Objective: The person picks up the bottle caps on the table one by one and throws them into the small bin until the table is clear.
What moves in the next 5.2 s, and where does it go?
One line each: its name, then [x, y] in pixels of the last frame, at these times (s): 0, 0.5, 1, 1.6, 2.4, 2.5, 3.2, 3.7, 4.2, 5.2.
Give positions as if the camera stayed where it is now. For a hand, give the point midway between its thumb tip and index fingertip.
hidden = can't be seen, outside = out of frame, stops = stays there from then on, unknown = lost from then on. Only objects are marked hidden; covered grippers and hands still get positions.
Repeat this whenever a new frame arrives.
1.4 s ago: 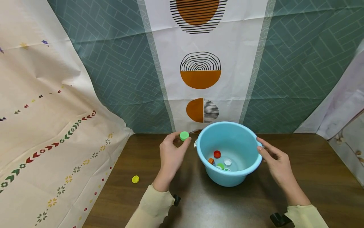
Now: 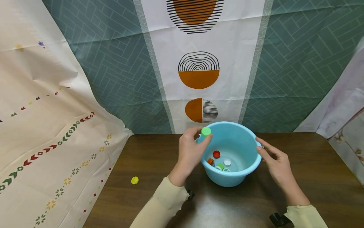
green bottle cap: [206, 132] [214, 133] [219, 137] [223, 139] [222, 165] stops
left hand: [207, 132] [215, 134] [219, 138] [224, 140] [223, 135] [220, 134] [163, 146] [136, 169] [137, 174] [138, 178]

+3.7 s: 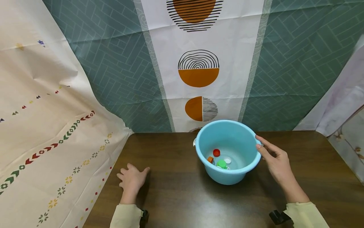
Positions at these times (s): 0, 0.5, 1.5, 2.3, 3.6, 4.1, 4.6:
yellow bottle cap: hidden hidden hidden [146, 166] [151, 152] [156, 149] [159, 145]
left hand: [137, 167] [138, 173] [139, 176] [144, 166] [151, 152] [156, 148] [159, 145]

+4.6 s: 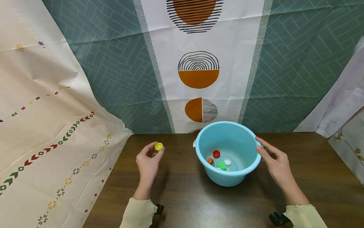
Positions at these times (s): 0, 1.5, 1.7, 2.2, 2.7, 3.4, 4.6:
yellow bottle cap: [159, 146] [171, 142] [174, 140] [181, 137] [192, 136] [206, 134] [220, 138]
left hand: [159, 146] [171, 141] [174, 140] [182, 137] [192, 136] [208, 134] [222, 138]

